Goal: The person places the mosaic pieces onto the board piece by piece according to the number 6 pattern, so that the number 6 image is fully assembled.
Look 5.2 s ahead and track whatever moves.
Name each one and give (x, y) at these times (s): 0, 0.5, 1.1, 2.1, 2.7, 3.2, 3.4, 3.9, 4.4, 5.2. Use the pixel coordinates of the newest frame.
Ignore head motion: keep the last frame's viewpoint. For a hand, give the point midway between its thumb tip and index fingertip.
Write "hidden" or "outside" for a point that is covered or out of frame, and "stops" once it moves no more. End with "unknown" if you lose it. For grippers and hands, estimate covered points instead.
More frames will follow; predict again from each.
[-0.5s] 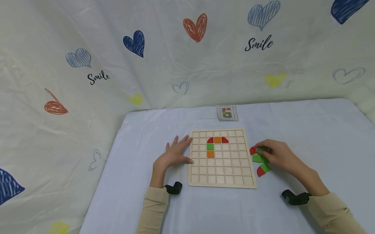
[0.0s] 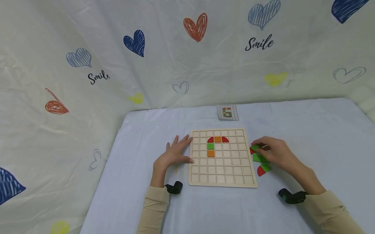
green square tile: (255, 149) (248, 147) (237, 149) (220, 153) stops
right hand: (260, 149) (253, 148) (242, 151) (225, 155) (224, 156) (227, 155) (233, 153) (250, 152) (258, 151) (260, 152)

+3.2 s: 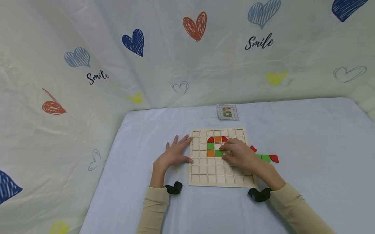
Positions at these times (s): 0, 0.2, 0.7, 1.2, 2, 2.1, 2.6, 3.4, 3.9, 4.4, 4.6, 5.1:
red quarter-circle tile: (253, 149) (253, 149) (253, 149) (253, 149) (255, 150) (256, 149) (254, 148) (240, 149) (231, 151) (227, 152) stops
right hand: (227, 154) (233, 153) (251, 151) (258, 150) (260, 151) (259, 151) (256, 152) (244, 149) (235, 151) (231, 151) stops

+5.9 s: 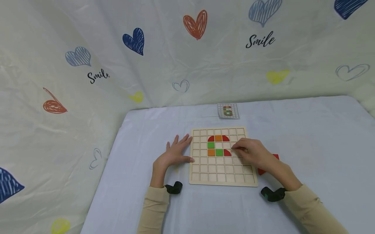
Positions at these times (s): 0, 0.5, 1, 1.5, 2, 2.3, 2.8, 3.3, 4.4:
green square tile: (257, 158) (257, 158) (257, 158) (257, 157) (257, 157) (256, 158) (249, 156) (240, 157) (227, 160)
right hand: (239, 151) (254, 155) (262, 160) (261, 159) (261, 158) (261, 159) (255, 157) (247, 159) (234, 161)

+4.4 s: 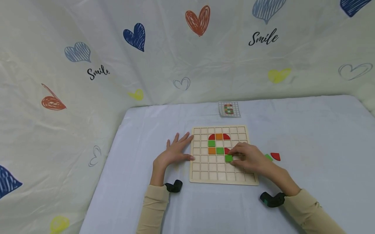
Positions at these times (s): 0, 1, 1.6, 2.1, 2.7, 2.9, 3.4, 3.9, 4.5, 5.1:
red quarter-circle tile: (262, 170) (262, 170) (262, 170) (262, 170) (263, 169) (267, 167) (265, 164) (258, 163) (236, 167) (233, 167)
right hand: (235, 160) (244, 159) (261, 166) (264, 172) (267, 172) (267, 171) (266, 168) (260, 162) (239, 165) (236, 169)

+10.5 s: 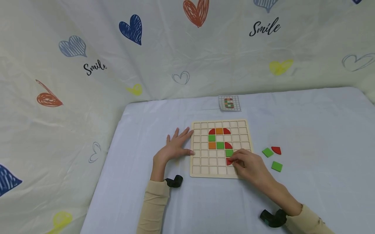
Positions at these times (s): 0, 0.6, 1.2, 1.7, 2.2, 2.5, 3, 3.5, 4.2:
green square tile: (268, 153) (268, 153) (268, 153) (267, 151) (264, 152) (256, 151) (241, 154) (230, 158) (222, 161)
right hand: (237, 163) (260, 156) (274, 153) (272, 153) (268, 152) (263, 152) (247, 156) (236, 160) (228, 163)

